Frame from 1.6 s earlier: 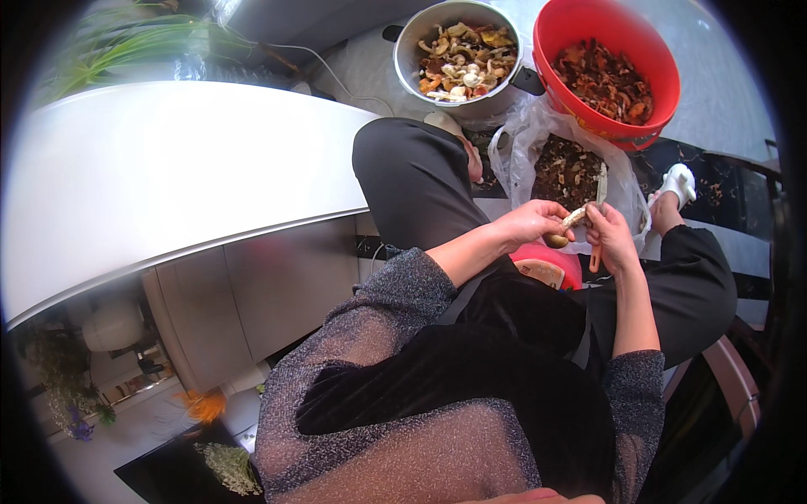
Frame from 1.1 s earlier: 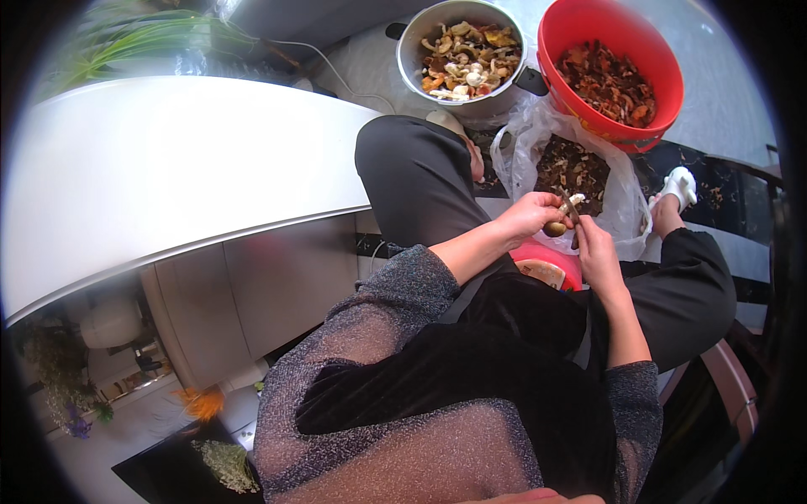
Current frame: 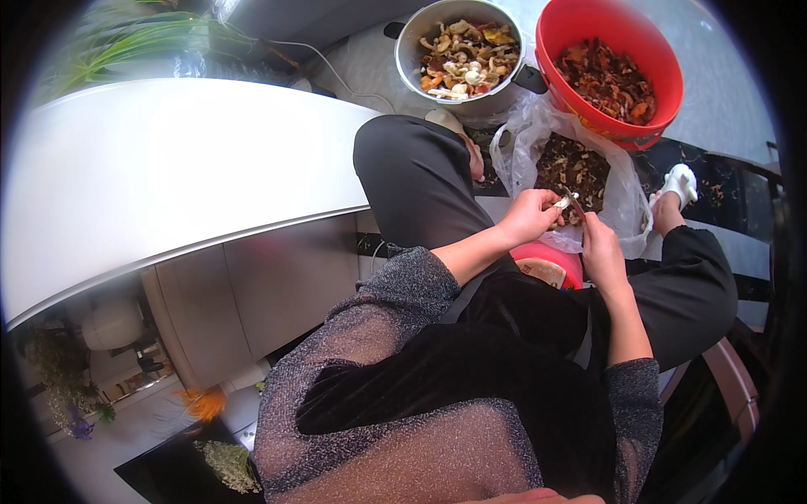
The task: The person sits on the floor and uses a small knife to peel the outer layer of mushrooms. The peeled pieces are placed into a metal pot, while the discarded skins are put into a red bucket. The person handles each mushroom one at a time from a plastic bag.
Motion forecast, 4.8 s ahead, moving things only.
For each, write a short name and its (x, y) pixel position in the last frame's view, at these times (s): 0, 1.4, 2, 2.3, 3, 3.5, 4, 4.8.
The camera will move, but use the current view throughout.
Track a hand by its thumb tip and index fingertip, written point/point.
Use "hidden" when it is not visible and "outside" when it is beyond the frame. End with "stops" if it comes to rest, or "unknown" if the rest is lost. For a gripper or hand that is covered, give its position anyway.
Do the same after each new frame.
small knife with orange handle: (580, 214) (579, 219) (578, 213) (588, 209) (595, 207) (599, 185) (582, 175) (576, 170)
brown-capped mushroom with slim white stem: (561, 209) (560, 216) (560, 216) (561, 218) (559, 216) (532, 154) (473, 89) hidden
left hand: (561, 209)/(563, 210) (559, 201)/(570, 201) (558, 201)/(571, 201) (559, 202)/(572, 202) (562, 205)/(571, 204) (527, 143)/(537, 143) (459, 74)/(468, 74) (420, 49)/(425, 53)
right hand: (586, 224)/(585, 224) (585, 224)/(583, 220) (583, 223)/(581, 214) (591, 219)/(589, 212) (596, 215)/(595, 218) (604, 199)/(609, 197) (591, 185)/(594, 184) (590, 182)/(589, 178)

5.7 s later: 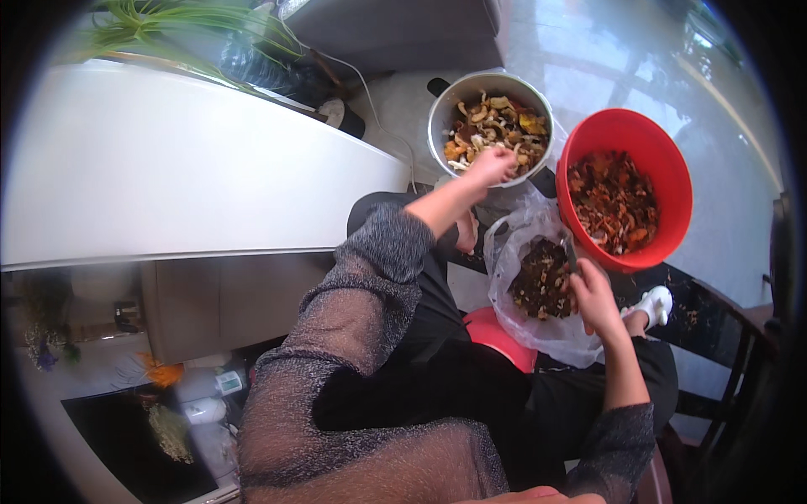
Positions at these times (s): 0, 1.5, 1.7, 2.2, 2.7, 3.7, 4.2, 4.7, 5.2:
small knife with orange handle: (576, 271) (564, 329) (564, 327) (554, 330) (550, 331) (551, 329) (557, 327) (564, 327) (566, 305)
left hand: (514, 159)/(516, 160) (541, 302)/(542, 292) (539, 295)/(541, 288) (545, 303)/(549, 307) (544, 301)/(547, 304) (543, 296)/(533, 282) (539, 292)/(547, 283) (537, 301)/(548, 287) (538, 274)/(547, 257)
right hand: (572, 278)/(569, 268) (562, 321)/(557, 318) (562, 320)/(557, 315) (553, 322)/(545, 320) (548, 323)/(543, 323) (548, 324)/(542, 321) (552, 321)/(550, 315) (560, 317)/(554, 313) (563, 325)/(562, 315)

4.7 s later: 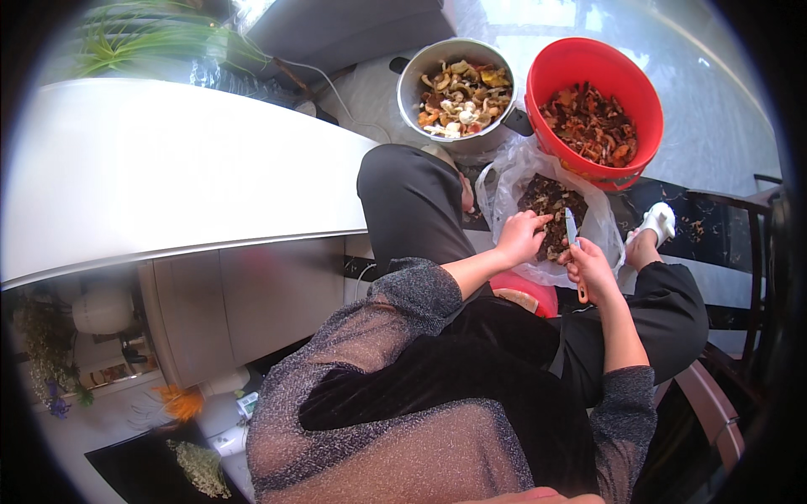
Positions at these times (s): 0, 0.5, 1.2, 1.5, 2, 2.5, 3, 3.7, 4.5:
small knife with orange handle: (576, 253) (572, 225) (624, 215) (637, 206) (625, 202) (625, 162) (623, 180) (570, 215) (594, 186)
brown-capped mushroom with dirty stem: hidden hidden hidden hidden (592, 149) (591, 116) (552, 172) (535, 196) (547, 203)
left hand: (542, 235)/(550, 220) (536, 206)/(540, 188) (597, 156)/(592, 157) (598, 165)/(591, 166) (594, 159)/(585, 155) (593, 129)/(593, 126) (553, 189)/(563, 180) (533, 208)/(548, 200) (547, 222)/(557, 208)
right hand: (570, 244)/(563, 242) (574, 244)/(570, 236) (627, 231)/(619, 228) (639, 219)/(630, 217) (629, 216)/(620, 218) (625, 180)/(618, 186) (605, 188)/(601, 180) (554, 229)/(549, 216) (582, 196)/(585, 180)

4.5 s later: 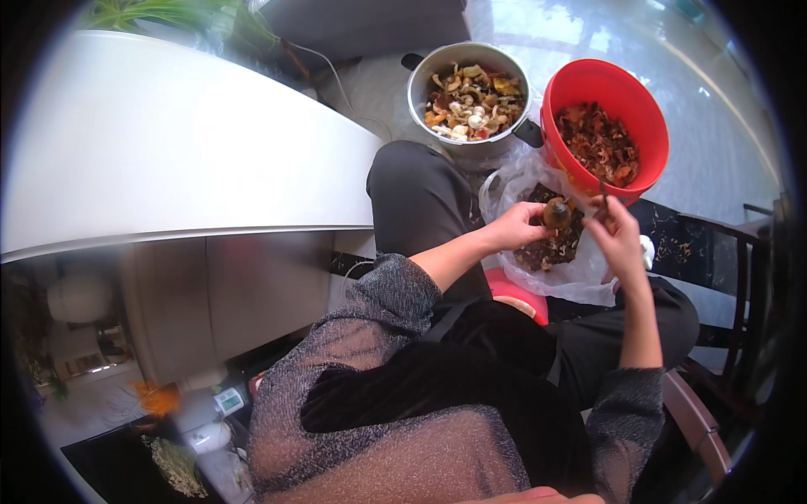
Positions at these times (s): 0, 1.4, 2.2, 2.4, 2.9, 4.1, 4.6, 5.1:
small knife with orange handle: (604, 204) (586, 242) (580, 260) (577, 265) (582, 262) (575, 257) (586, 245) (577, 248)
brown-capped mushroom with dirty stem: (556, 215) (553, 238) (549, 246) (549, 246) (547, 246) (549, 259) (552, 247) (554, 230)
left hand: (555, 234)/(564, 221) (551, 247)/(562, 239) (545, 247)/(552, 244) (540, 244)/(552, 238) (539, 240)/(552, 237) (540, 248)/(555, 251) (548, 244)/(559, 240) (553, 242)/(561, 237)
right hand: (592, 212)/(595, 198) (585, 250)/(586, 234) (580, 273)/(577, 270) (577, 277)/(574, 277) (580, 271)/(574, 270) (562, 261)/(560, 254) (573, 258)/(574, 256) (573, 261)/(569, 253)

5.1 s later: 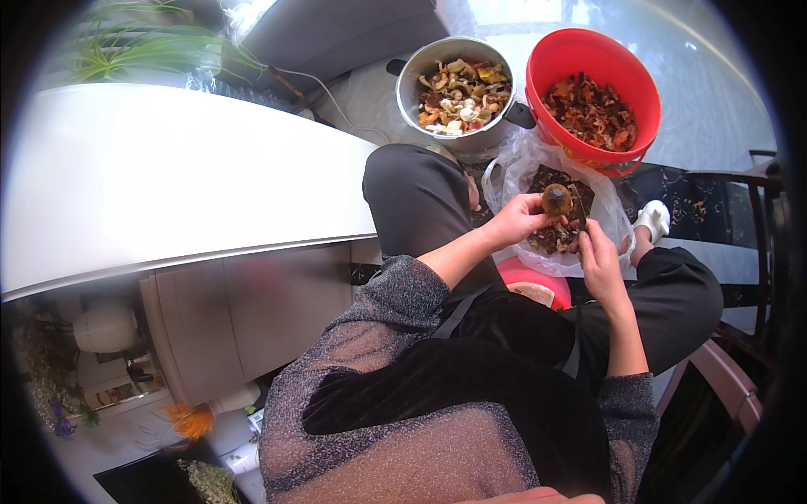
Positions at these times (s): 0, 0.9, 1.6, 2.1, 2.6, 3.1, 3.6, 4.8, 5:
small knife with orange handle: (584, 220) (586, 224) (578, 228) (586, 218) (586, 220) (593, 231) (597, 247) (583, 224) (577, 227)
right hand: (581, 234)/(576, 227) (589, 235)/(582, 232) (585, 239)/(582, 238) (575, 213)/(579, 198) (577, 213)/(580, 205) (583, 226)/(587, 219) (588, 245)/(592, 237) (589, 233)/(584, 216) (587, 241)/(580, 223)

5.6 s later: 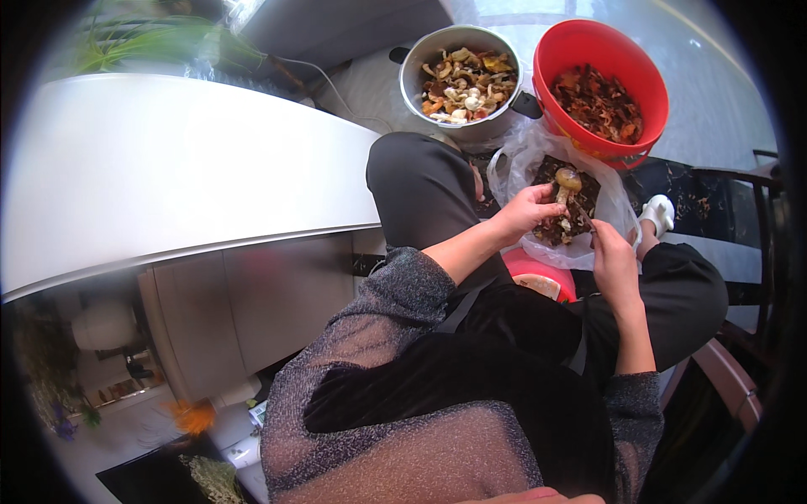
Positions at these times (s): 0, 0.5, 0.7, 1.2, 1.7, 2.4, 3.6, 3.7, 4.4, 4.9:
small knife with orange handle: (590, 224) (599, 216) (598, 210) (595, 215) (594, 218) (584, 225) (615, 219) (618, 217) (601, 212) (593, 209)
brown-capped mushroom with dirty stem: (565, 194) (570, 188) (574, 189) (577, 187) (576, 188) (566, 190) (578, 202) (582, 202) (572, 217) (562, 217)
left hand: (564, 206)/(568, 200) (570, 210)/(570, 185) (572, 215)/(572, 188) (572, 223)/(571, 189) (570, 223)/(568, 187) (566, 199)/(575, 190) (553, 215)/(557, 196) (550, 210)/(553, 195) (564, 228)/(573, 213) (562, 214)/(568, 212)
right hand: (598, 235)/(594, 222) (601, 228)/(596, 219) (600, 221)/(594, 213) (604, 230)/(601, 215) (603, 229)/(599, 213) (603, 243)/(594, 228) (602, 206)/(604, 211) (604, 205)/(607, 211) (587, 197)/(589, 208) (598, 218)/(597, 216)

